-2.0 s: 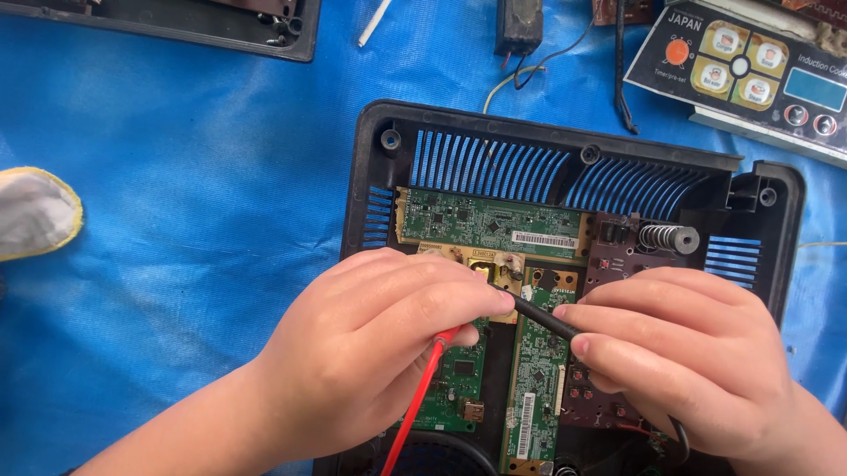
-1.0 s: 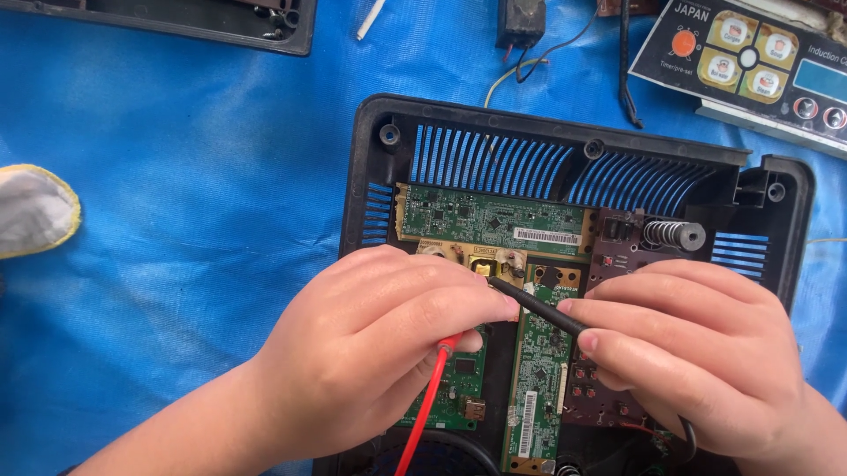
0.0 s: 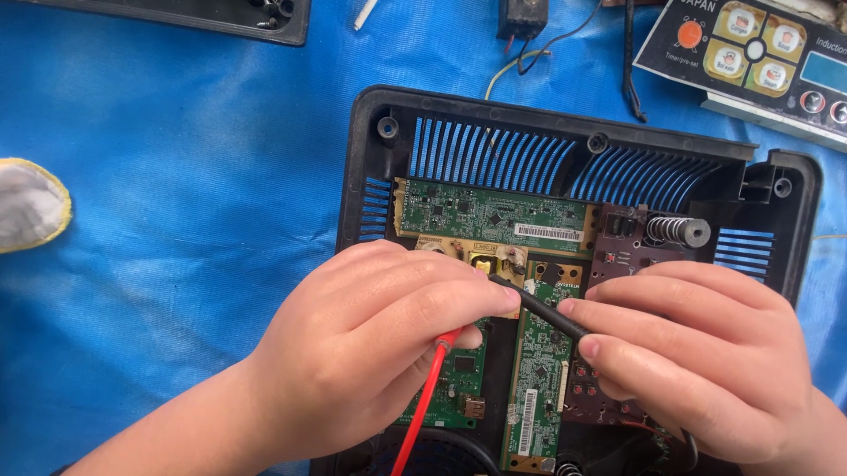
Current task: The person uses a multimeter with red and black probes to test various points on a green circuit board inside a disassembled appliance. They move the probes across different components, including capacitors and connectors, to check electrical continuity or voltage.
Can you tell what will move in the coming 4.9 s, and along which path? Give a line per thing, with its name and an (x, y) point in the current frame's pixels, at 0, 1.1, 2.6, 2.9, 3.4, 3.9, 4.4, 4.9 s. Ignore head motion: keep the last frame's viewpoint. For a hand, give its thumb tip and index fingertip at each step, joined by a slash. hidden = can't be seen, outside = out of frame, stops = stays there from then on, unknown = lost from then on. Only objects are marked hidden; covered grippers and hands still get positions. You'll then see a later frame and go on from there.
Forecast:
red multimeter probe: (450, 336) (446, 333) (448, 310) (444, 309) (452, 307) (440, 305) (440, 306) (446, 313)
black multimeter probe: (552, 315) (568, 291) (565, 308) (559, 310) (559, 309) (569, 297) stops
left hand: (452, 308)/(504, 302) (462, 311)/(507, 293) (451, 294)/(490, 273) (452, 295)/(489, 273) (450, 299)/(488, 277) (439, 294)/(482, 267) (440, 292)/(479, 263) (439, 286)/(472, 276)
right hand: (607, 378)/(596, 341) (633, 344)/(614, 308) (642, 374)/(616, 328) (630, 362)/(600, 324) (624, 363)/(598, 327) (639, 354)/(621, 314) (637, 353)/(619, 313) (631, 350)/(616, 307)

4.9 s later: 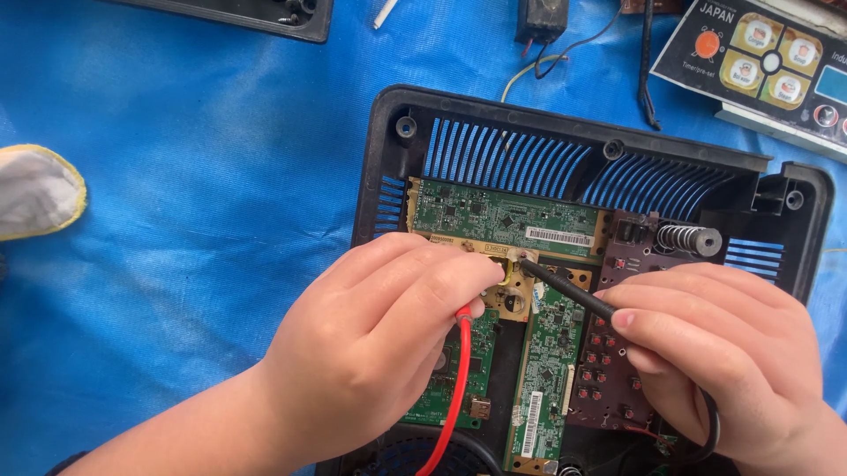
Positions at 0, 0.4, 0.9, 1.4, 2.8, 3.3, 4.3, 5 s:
red multimeter probe: (463, 311) (470, 309) (466, 291) (473, 294) (487, 279) (464, 261) (480, 278) (480, 269)
black multimeter probe: (578, 295) (578, 295) (579, 298) (580, 283) (608, 323) (627, 346) (626, 348) (638, 365)
left hand: (457, 285)/(490, 276) (448, 281)/(486, 293) (443, 278)/(482, 287) (466, 301)/(506, 275) (485, 292)/(501, 292) (450, 265)/(473, 245) (473, 289)/(510, 274) (461, 272)/(488, 223)
right hand: (643, 354)/(629, 312) (640, 354)/(623, 311) (639, 353)/(625, 315) (612, 317)/(601, 287) (630, 336)/(606, 306) (623, 371)/(615, 326) (628, 369)/(610, 334) (641, 389)/(621, 345)

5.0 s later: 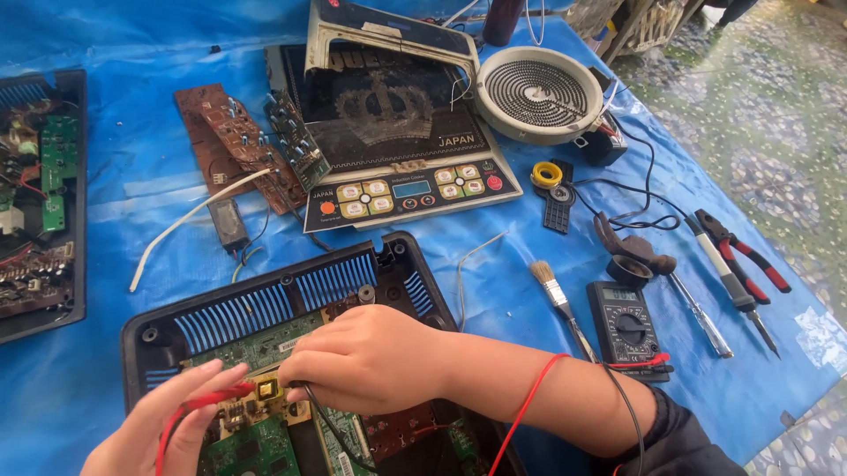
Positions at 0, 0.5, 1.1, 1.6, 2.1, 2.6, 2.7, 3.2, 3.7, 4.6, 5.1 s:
red multimeter probe: (230, 393) (231, 394) (231, 394) (229, 393) (226, 399) (224, 397) (227, 402) (220, 414) (224, 418) (238, 407) (241, 404)
black multimeter probe: (298, 383) (296, 380) (295, 380) (287, 386) (287, 388) (290, 373) (286, 378) (294, 380) (298, 369) (301, 363) (294, 369)
left hand: (211, 402)/(222, 362) (227, 408)/(248, 364) (226, 407)/(249, 368) (224, 401)/(250, 377) (221, 414)/(245, 374) (222, 415)/(241, 377) (225, 417)/(246, 379) (228, 423)/(241, 396) (224, 416)/(246, 395) (242, 414)/(260, 389) (241, 414)/(259, 389)
right hand: (296, 395)/(291, 380) (295, 389)/(291, 376) (297, 388)/(290, 379) (294, 397)/(280, 382) (290, 396)/(283, 386) (305, 370)/(302, 363) (305, 377)/(301, 366) (308, 385)/(310, 369) (314, 360)/(317, 355) (314, 354)/(323, 352) (305, 363)/(314, 357)

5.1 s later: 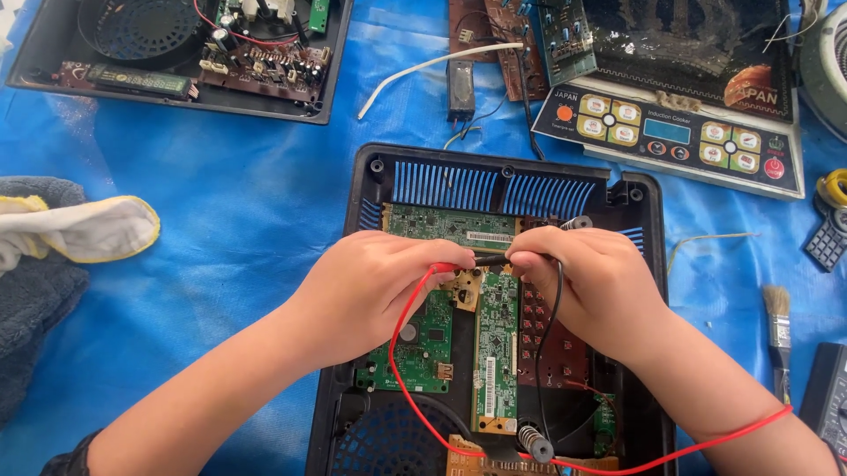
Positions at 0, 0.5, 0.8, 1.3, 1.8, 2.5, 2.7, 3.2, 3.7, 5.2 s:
red multimeter probe: (446, 267) (447, 278) (452, 288) (456, 294) (447, 260) (472, 223) (470, 221) (481, 226) (475, 227) (487, 266)
black multimeter probe: (499, 260) (500, 260) (498, 261) (497, 260) (494, 261) (499, 259) (498, 260) (500, 263) (499, 265) (499, 277)
left hand: (443, 275)/(467, 262) (441, 280)/(466, 271) (441, 282)/(469, 281) (447, 282)/(471, 283) (423, 289)/(461, 265) (466, 253)/(465, 250) (467, 236)/(469, 246) (469, 247)/(459, 250) (470, 245)/(462, 255) (482, 270)/(473, 273)
right hand: (521, 261)/(517, 259) (524, 268)/(520, 263) (521, 267)/(520, 262) (520, 267)/(519, 263) (518, 264)/(518, 260) (518, 259)/(523, 253) (518, 260)/(523, 254) (518, 264)/(524, 255) (524, 271)/(520, 264) (514, 290)/(518, 280)

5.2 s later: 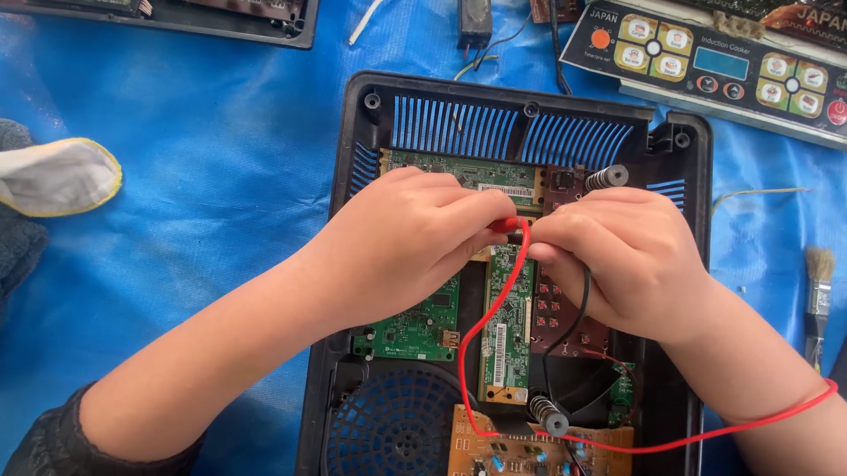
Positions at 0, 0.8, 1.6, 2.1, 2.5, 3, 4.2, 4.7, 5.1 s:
black multimeter probe: (519, 238) (522, 246) (522, 247) (542, 245) (537, 244) (543, 242) (548, 243) stops
right hand: (537, 253)/(541, 242) (541, 259)/(540, 245) (544, 249)/(543, 244) (530, 262)/(520, 233) (510, 266)/(519, 240) (515, 253)/(523, 236) stops

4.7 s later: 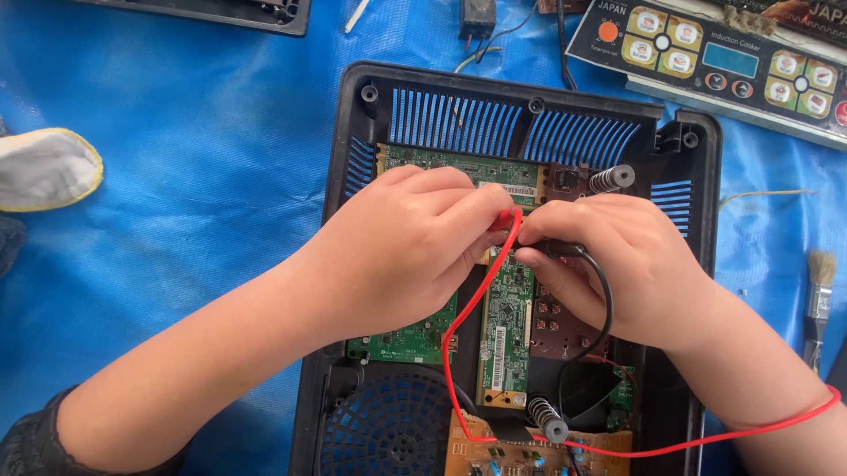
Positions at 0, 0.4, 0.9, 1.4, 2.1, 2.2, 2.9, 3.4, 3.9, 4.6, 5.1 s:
red multimeter probe: (506, 219) (508, 223) (513, 234) (507, 224) (504, 216) (504, 213) (501, 212) (497, 213) (500, 219) (503, 245) (510, 273)
black multimeter probe: (553, 247) (553, 247) (549, 247) (555, 246) (556, 249) (549, 251) (553, 251) (555, 251) (566, 252) (576, 257) (584, 266)
left hand: (486, 228)/(487, 227) (492, 234)/(488, 232) (505, 237)/(499, 231) (497, 233)/(491, 235) (489, 232)/(476, 237) (486, 232)/(485, 224) (479, 226)/(476, 227) (489, 217)/(482, 222) (482, 226)/(502, 225) (510, 251)/(513, 252) (508, 283)/(511, 284)
right hand: (522, 255)/(525, 233) (519, 256)/(526, 233) (524, 256)/(519, 229) (523, 254)/(528, 233) (524, 254)/(529, 237) (518, 253)/(521, 239) (525, 254)/(529, 236) (524, 254)/(526, 238) (548, 249)/(555, 243) (566, 267)/(564, 257) (589, 271)/(592, 266)

